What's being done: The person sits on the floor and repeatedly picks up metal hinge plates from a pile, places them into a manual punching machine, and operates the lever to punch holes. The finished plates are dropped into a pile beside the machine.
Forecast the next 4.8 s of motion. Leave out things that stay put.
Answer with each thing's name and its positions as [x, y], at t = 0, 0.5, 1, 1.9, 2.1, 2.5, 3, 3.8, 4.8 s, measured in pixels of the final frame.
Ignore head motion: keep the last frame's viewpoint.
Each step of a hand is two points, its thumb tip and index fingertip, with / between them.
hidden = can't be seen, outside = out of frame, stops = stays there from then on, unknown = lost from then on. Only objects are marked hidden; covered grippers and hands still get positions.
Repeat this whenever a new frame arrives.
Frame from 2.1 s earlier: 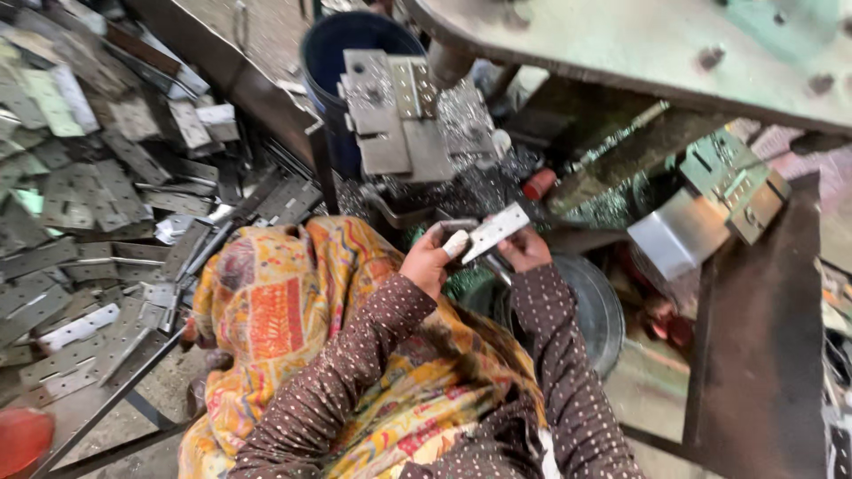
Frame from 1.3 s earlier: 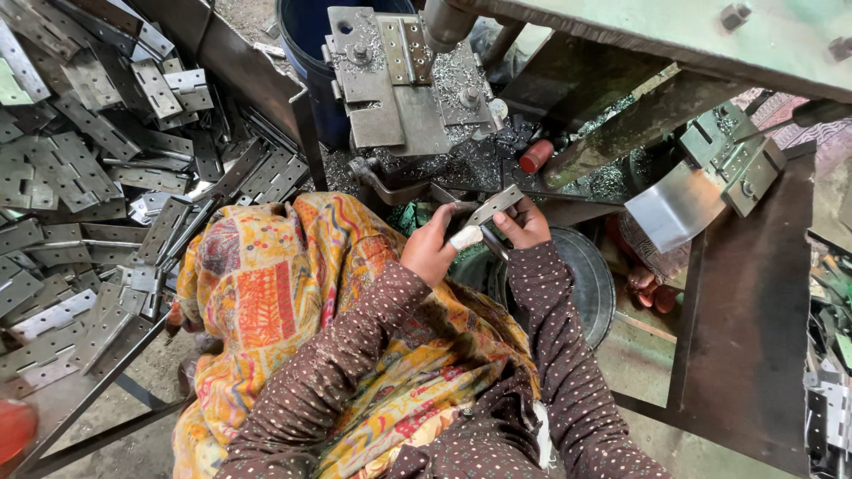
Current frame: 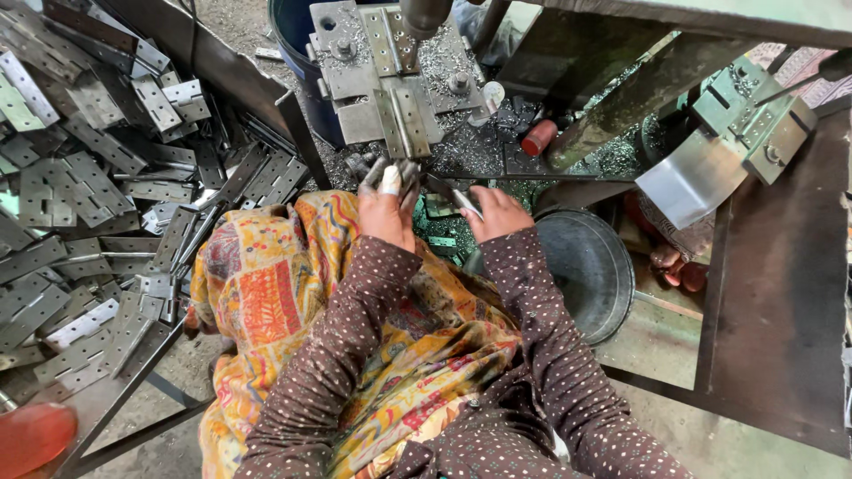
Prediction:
steel hinge plate: [390, 41] [390, 41] [377, 27] [370, 9] [372, 7] hidden hidden hidden hidden
steel hinge plate: [402, 122] [394, 103] [397, 92] [392, 73] [396, 73] [389, 62] [387, 47] [438, 155] [403, 114]
metal machine lever handle: [465, 202] [460, 199] [451, 220] [450, 230] [450, 229] [449, 238] [448, 237] [456, 231] [451, 231]
left hand: [393, 174]/[386, 160] [413, 177]/[388, 137] [409, 134]/[398, 112] [405, 117]/[399, 111] [402, 121]/[397, 113] [399, 107]/[396, 108] [395, 96]/[394, 101] [439, 164]/[419, 154] [411, 151]/[400, 121]
right hand: [463, 210]/[476, 188] [457, 216]/[474, 202] [456, 229]/[480, 216] [463, 235]/[476, 226] [458, 237]/[473, 224] [456, 243]/[472, 235] [459, 246]/[473, 240] [454, 230]/[477, 216] [456, 231]/[481, 220]

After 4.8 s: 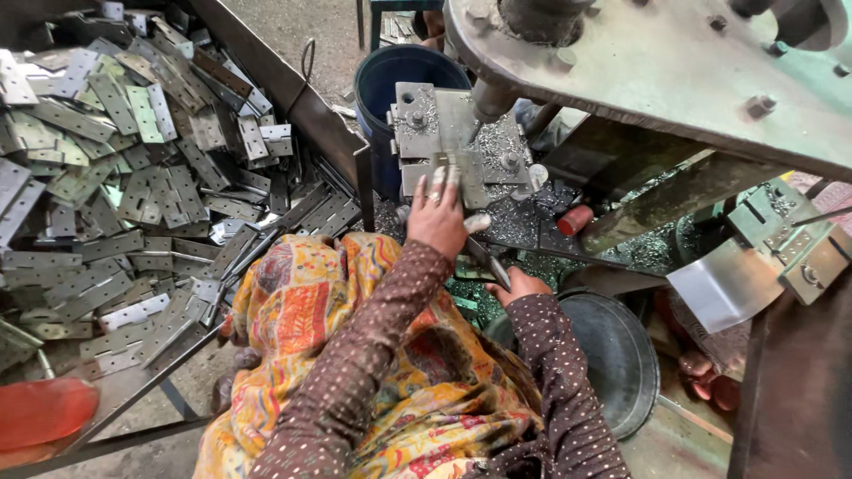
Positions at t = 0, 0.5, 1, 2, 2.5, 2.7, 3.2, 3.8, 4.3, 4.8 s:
steel hinge plate: [459, 176] [458, 156] [454, 152] [455, 113] [449, 119] stops
steel hinge plate: hidden hidden hidden hidden hidden hidden [148, 309] [170, 266] [451, 173] [454, 174]
metal machine lever handle: [497, 270] [485, 288] [482, 291] [489, 278] [516, 266] [515, 266] [511, 264] [516, 265] [499, 266] [493, 267]
left hand: [461, 207]/[456, 181] [459, 187]/[454, 173] [458, 183]/[452, 190] [455, 163]/[447, 174] [322, 202]/[306, 192] [189, 278]/[182, 263] [161, 333]/[150, 304] [183, 275]/[185, 269] [442, 198]/[455, 184] [455, 201]/[448, 182]
right hand: [485, 287]/[510, 282] [480, 297]/[496, 294] [478, 302]/[496, 298] [484, 292]/[503, 291] [504, 283]/[530, 282] [503, 283]/[530, 278] [499, 282]/[527, 281] [500, 281]/[527, 277] [488, 283]/[513, 278] [479, 284]/[511, 278]

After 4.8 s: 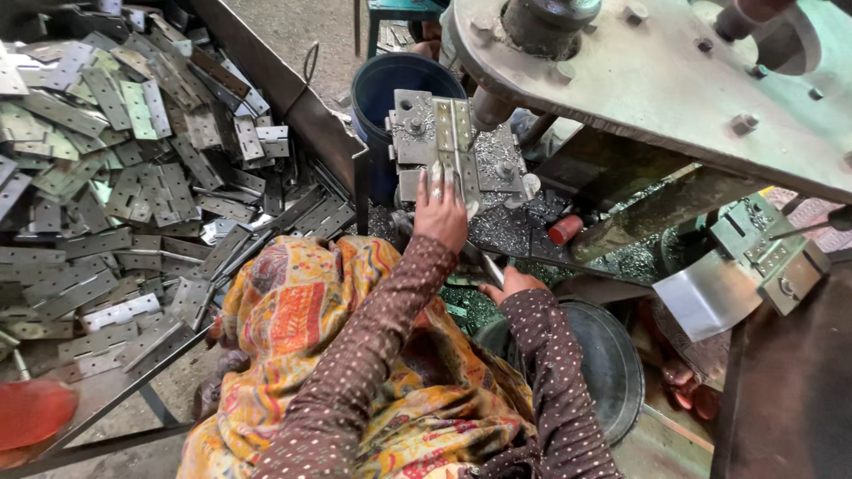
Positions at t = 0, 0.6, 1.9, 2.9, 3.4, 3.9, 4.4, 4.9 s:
steel hinge plate: [458, 177] [457, 159] [458, 126] [465, 197] [440, 173] [461, 179] [456, 161] [458, 161]
metal machine lever handle: [493, 270] [480, 287] [483, 285] [490, 268] [492, 276] [492, 274] [482, 283] [478, 292]
left hand: [458, 204]/[451, 184] [455, 190]/[449, 169] [459, 159]/[451, 165] [468, 197]/[450, 186] [447, 182]/[449, 169] [479, 211]/[456, 192] [463, 187]/[451, 180] [457, 195]/[450, 191]
right hand: [478, 287]/[509, 282] [471, 303]/[489, 300] [480, 298]/[495, 297] [481, 288]/[505, 286] [482, 289]/[506, 286] [480, 290]/[507, 288] [475, 299]/[493, 302] [466, 307]/[484, 309]

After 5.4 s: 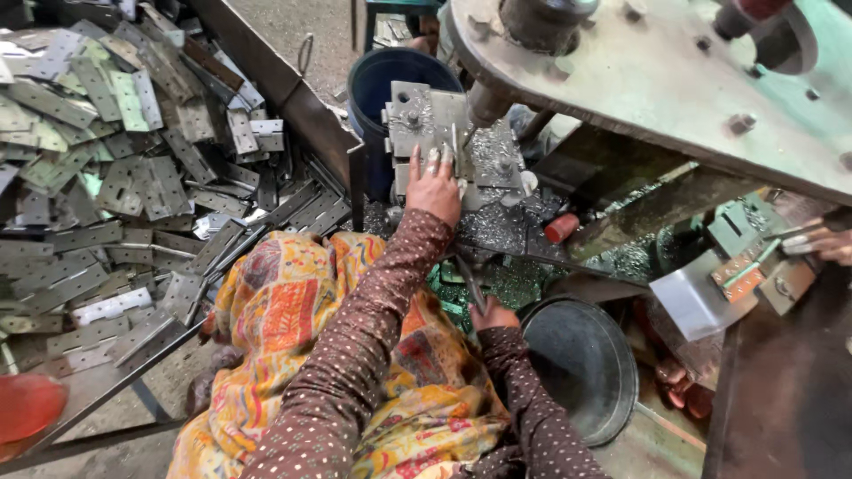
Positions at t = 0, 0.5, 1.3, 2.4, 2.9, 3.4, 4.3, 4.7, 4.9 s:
steel hinge plate: [453, 146] [452, 135] [450, 119] [450, 119] [450, 119] [454, 117] [450, 116] [453, 96] [450, 102]
steel hinge plate: [146, 342] [146, 342] hidden [233, 221] [461, 185] [461, 167] [455, 169] [454, 143] [452, 150]
metal machine lever handle: [475, 293] [477, 293] [501, 281] [492, 280] [489, 284] [483, 291] [483, 287] [480, 289] [487, 280]
left hand: [458, 181]/[449, 180] [454, 177]/[446, 182] [425, 200]/[415, 187] [259, 241]/[231, 197] [482, 217]/[446, 182] [479, 192]/[450, 172] [460, 188]/[445, 185] [457, 174]/[447, 176] [459, 173]/[446, 175]
right hand: [472, 302]/[487, 300] [471, 303]/[487, 305] [488, 300]/[508, 306] [484, 298]/[506, 298] [479, 300]/[503, 298] [477, 301]/[498, 304] [475, 300]/[495, 300] [470, 307]/[488, 305] [478, 299]/[499, 300]

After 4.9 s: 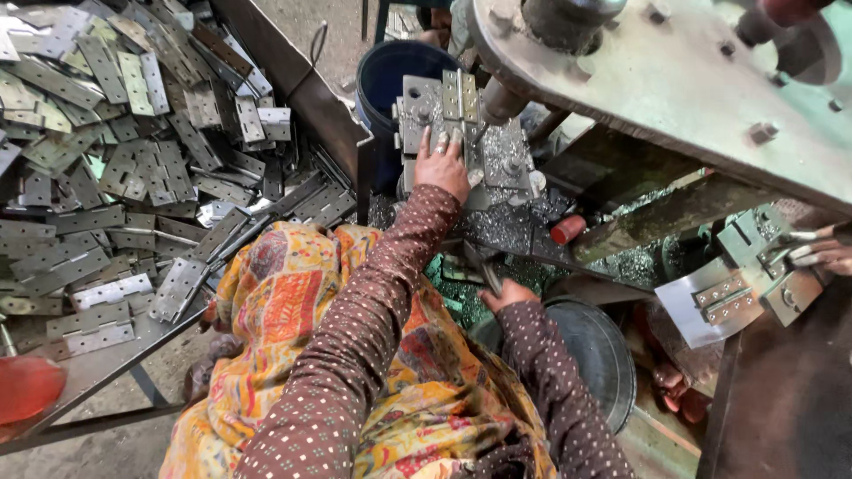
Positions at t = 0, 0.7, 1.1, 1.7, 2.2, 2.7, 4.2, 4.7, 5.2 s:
steel hinge plate: [461, 145] [465, 131] [466, 115] [461, 165] [487, 227] [451, 177] [463, 149] [460, 141] [464, 121]
left hand: [466, 168]/[453, 170] [461, 163]/[453, 170] [458, 173]/[451, 179] [460, 223]/[455, 212] [478, 229]/[454, 216] [466, 194]/[467, 181] [464, 183]/[456, 183] [466, 170]/[453, 168] [464, 169]/[455, 168]

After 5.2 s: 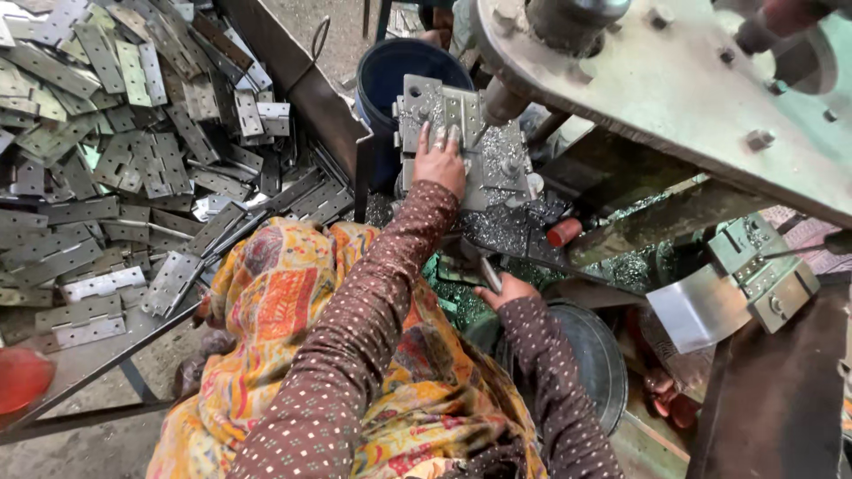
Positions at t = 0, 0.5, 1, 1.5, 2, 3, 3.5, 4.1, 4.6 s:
steel hinge plate: [461, 122] [462, 121] [462, 121] [462, 121] [462, 121] [455, 104] [454, 91] hidden hidden
steel hinge plate: [170, 283] [170, 283] [169, 281] [284, 166] [449, 177] [457, 157] [458, 141] [460, 119] [456, 153]
left hand: [460, 169]/[450, 169] [397, 200]/[390, 188] [185, 295]/[171, 282] [286, 196]/[288, 180] [443, 207]/[429, 163] [454, 193]/[445, 194] [451, 182]/[457, 171] [452, 171]/[444, 175] [460, 198]/[450, 194]

